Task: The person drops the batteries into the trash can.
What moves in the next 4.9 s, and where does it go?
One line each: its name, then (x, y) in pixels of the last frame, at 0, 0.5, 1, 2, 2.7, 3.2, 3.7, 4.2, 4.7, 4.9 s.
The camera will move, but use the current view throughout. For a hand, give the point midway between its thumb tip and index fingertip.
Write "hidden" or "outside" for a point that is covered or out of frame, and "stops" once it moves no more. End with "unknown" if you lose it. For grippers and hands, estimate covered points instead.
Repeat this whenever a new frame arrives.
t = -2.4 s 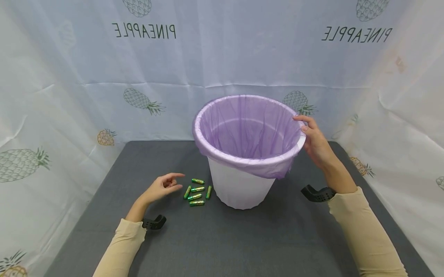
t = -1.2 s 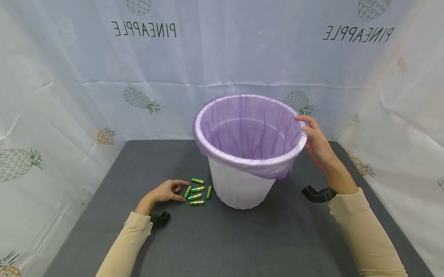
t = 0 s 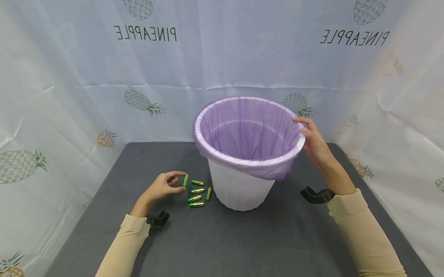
green and gold battery: (186, 181) (185, 170) (184, 163) (184, 136) (197, 127) (204, 129) hidden hidden hidden hidden
left hand: (184, 184) (184, 174) (182, 166) (182, 139) (195, 131) (200, 129) (193, 135) (190, 153) (189, 165) (189, 168)

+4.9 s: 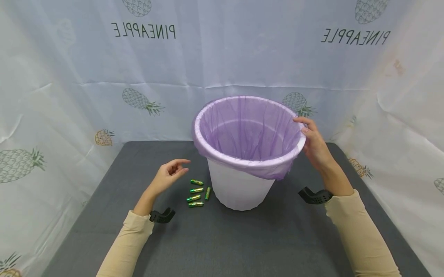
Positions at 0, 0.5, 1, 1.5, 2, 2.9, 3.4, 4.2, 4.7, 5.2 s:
green and gold battery: (197, 182) (197, 182) (197, 182) (197, 182) (197, 182) (194, 178) (190, 170) (182, 155) (178, 145) (180, 133)
left hand: (187, 168) (187, 173) (189, 177) (191, 181) (191, 183) (187, 181) (184, 173) (175, 159) (170, 149) (171, 137)

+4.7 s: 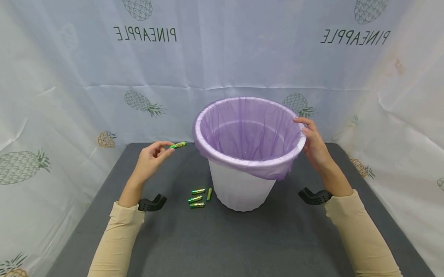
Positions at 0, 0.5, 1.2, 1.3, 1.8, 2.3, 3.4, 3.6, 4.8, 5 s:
green and gold battery: (178, 145) (180, 133) (201, 126) (203, 126) hidden hidden hidden hidden hidden hidden
left hand: (171, 150) (172, 138) (192, 131) (194, 131) (198, 129) (189, 140) (189, 176) (189, 179) (191, 193) (191, 194)

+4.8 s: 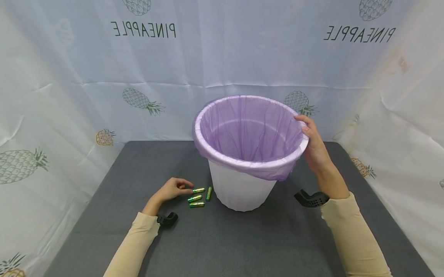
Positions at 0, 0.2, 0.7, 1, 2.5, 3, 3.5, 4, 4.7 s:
green and gold battery: (198, 190) (198, 191) (197, 190) (196, 187) (184, 162) (179, 150) (175, 139) (177, 131) (195, 124)
left hand: (191, 192) (191, 193) (190, 193) (189, 191) (175, 167) (169, 155) (165, 146) (167, 137) (186, 130)

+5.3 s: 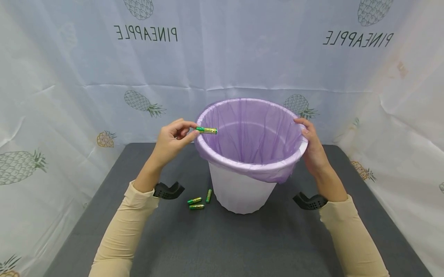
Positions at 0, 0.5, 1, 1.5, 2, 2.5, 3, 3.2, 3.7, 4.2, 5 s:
green and gold battery: (195, 201) (195, 201) (195, 201) (195, 201) (195, 201) (195, 201) (195, 201) (195, 200) (194, 200) (193, 195) (193, 189)
left hand: (197, 132) (195, 135) (185, 148) (183, 170) (186, 184) (187, 191) (189, 202) (188, 204) (186, 203) (191, 200) (193, 194)

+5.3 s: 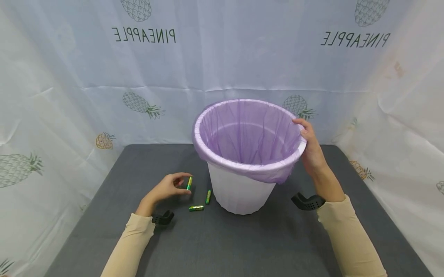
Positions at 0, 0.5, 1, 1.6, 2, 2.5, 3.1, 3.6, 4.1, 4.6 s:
green and gold battery: (189, 183) (184, 171) (179, 159) (177, 144) (181, 136) (189, 129) (200, 128) (206, 138) hidden hidden
left hand: (190, 187) (184, 175) (180, 162) (178, 145) (181, 137) (190, 130) (201, 130) (201, 129) (189, 142) (189, 173)

